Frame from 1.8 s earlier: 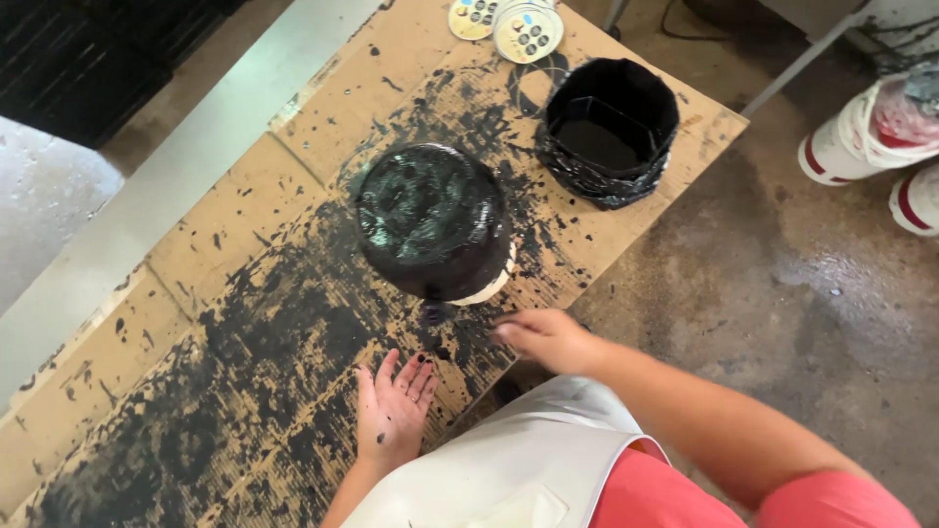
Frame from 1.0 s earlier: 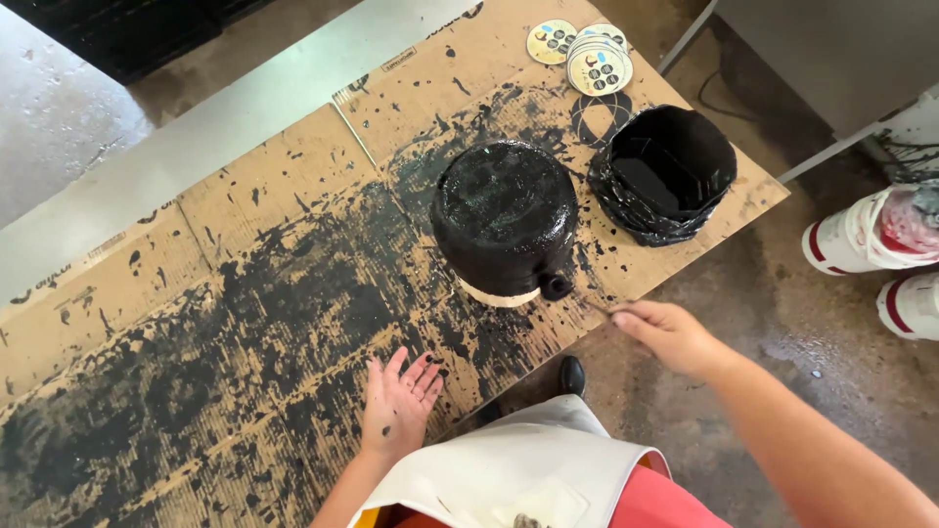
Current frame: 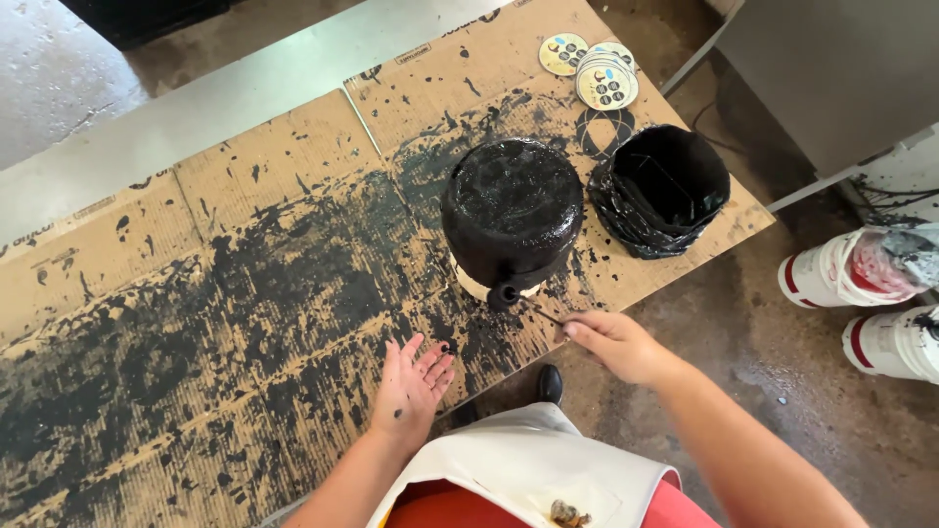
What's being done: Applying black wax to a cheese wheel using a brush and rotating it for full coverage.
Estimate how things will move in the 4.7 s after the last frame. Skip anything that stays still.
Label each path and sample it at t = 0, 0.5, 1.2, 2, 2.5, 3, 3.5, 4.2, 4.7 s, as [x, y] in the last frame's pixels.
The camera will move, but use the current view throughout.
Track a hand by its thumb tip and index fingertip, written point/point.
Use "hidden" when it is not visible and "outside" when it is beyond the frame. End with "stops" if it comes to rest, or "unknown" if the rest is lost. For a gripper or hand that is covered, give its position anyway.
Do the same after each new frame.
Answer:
small paint roller with black handle: [509, 296] [608, 256] [578, 269] [558, 290] [571, 277] [708, 186] [677, 213] [675, 256] [675, 256]
left hand: [386, 344]/[420, 334] [382, 348]/[414, 334] [382, 350]/[416, 337] [396, 354]/[427, 338] [406, 352]/[440, 338] [426, 347]/[460, 329] [432, 318]/[461, 300] [426, 276]/[450, 266] [413, 254]/[467, 245]
right hand: [570, 329]/[556, 334] [660, 303]/[642, 314] [635, 301]/[623, 312] [616, 314]/[604, 315] [626, 316]/[617, 316] [734, 242]/[717, 247] [682, 261]/[671, 270] [716, 258]/[718, 243] [566, 177]/[547, 200]

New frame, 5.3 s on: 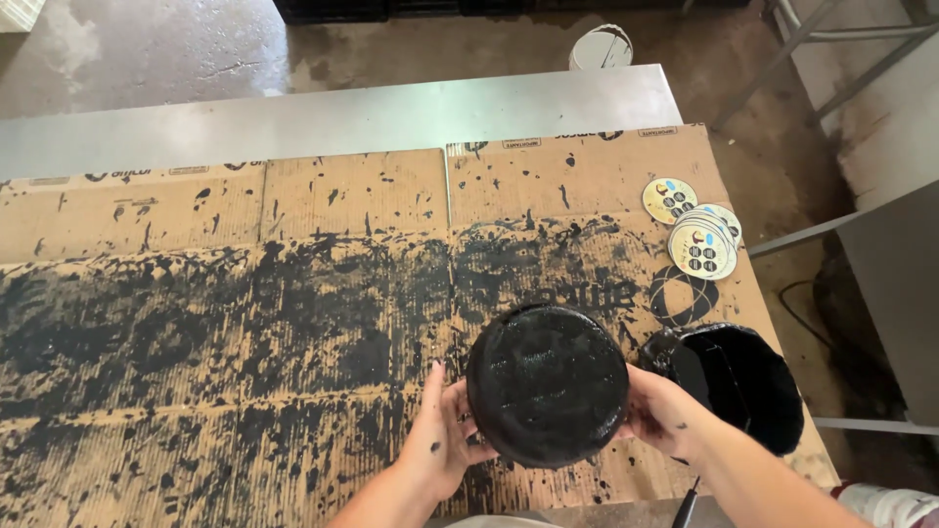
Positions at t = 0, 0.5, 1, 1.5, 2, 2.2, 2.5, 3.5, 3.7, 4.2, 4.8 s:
black wax-coated cheese wheel: [547, 384] [547, 261] [523, 199] [525, 198] [522, 178] [522, 178] [522, 178] hidden hidden hidden hidden
left hand: [434, 364]/[490, 374] [441, 217]/[478, 241] [463, 165]/[486, 188] [453, 145]/[470, 181] [310, 354]/[301, 347] [316, 471]/[304, 464] outside outside outside outside outside
right hand: [608, 366]/[591, 382] [602, 276]/[595, 286] [571, 192]/[559, 201] [569, 184]/[556, 199] [612, 295]/[592, 303] [619, 347]/[601, 343] [518, 329]/[514, 336] outside outside outside outside

